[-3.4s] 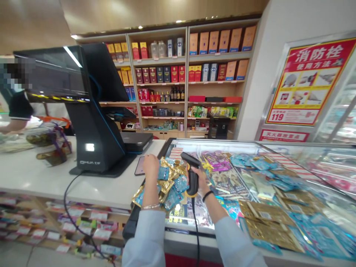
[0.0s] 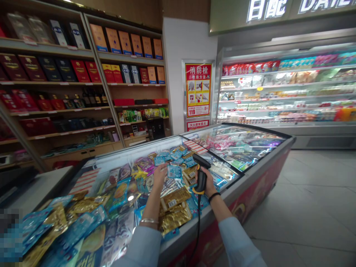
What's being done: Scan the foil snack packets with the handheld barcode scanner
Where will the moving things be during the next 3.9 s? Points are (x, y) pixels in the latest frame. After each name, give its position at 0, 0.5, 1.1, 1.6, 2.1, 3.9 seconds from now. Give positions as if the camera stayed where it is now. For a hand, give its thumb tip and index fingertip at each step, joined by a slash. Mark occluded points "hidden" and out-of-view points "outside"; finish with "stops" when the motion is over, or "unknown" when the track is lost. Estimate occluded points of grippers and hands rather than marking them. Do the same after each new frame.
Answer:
black and yellow barcode scanner: (202, 173) (201, 173) (183, 168) (184, 169) (185, 172) (90, 215)
blue foil snack packet: (174, 171) (173, 173) (151, 155) (150, 155) (124, 149) (8, 250)
left hand: (169, 168)/(167, 164) (168, 174)/(167, 169) (150, 162)/(148, 159) (149, 162)/(147, 158) (125, 158)/(122, 154) outside
right hand: (201, 167)/(197, 170) (198, 167)/(195, 171) (180, 162)/(178, 167) (180, 164)/(178, 168) (181, 166)/(177, 169) (86, 205)/(75, 218)

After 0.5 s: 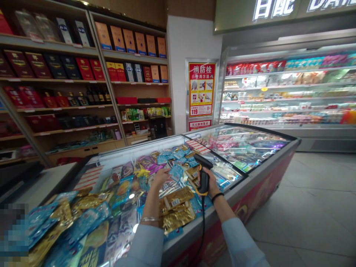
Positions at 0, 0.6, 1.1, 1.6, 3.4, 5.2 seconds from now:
black and yellow barcode scanner: (204, 174) (186, 168) (187, 169) (188, 172) (94, 212) (150, 179)
blue foil snack packet: (176, 173) (154, 154) (153, 153) (129, 147) (12, 244) hidden
left hand: (170, 174)/(170, 168) (153, 161)/(151, 157) (152, 161)/(150, 157) (130, 156)/(126, 152) outside unknown
right hand: (202, 167)/(198, 171) (183, 162)/(181, 167) (184, 164)/(181, 168) (185, 166)/(180, 169) (90, 202)/(79, 215) (150, 170)/(140, 175)

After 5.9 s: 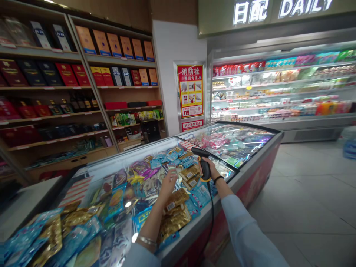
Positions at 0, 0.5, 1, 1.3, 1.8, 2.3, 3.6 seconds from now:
black and yellow barcode scanner: (204, 163) (206, 165) (198, 161) (184, 169) (182, 172) (186, 172) (123, 190)
gold foil snack packet: (184, 176) (184, 176) (162, 167) (147, 160) (147, 157) (144, 158) hidden
left hand: (176, 176)/(176, 171) (181, 173)/(183, 174) (149, 165)/(155, 162) (137, 165)/(142, 159) (135, 166)/(139, 160) (132, 167)/(137, 160) unknown
right hand: (203, 157)/(197, 160) (204, 159)/(199, 161) (194, 155)/(191, 159) (180, 165)/(178, 167) (177, 170)/(177, 172) (181, 168)/(178, 169) (119, 183)/(113, 189)

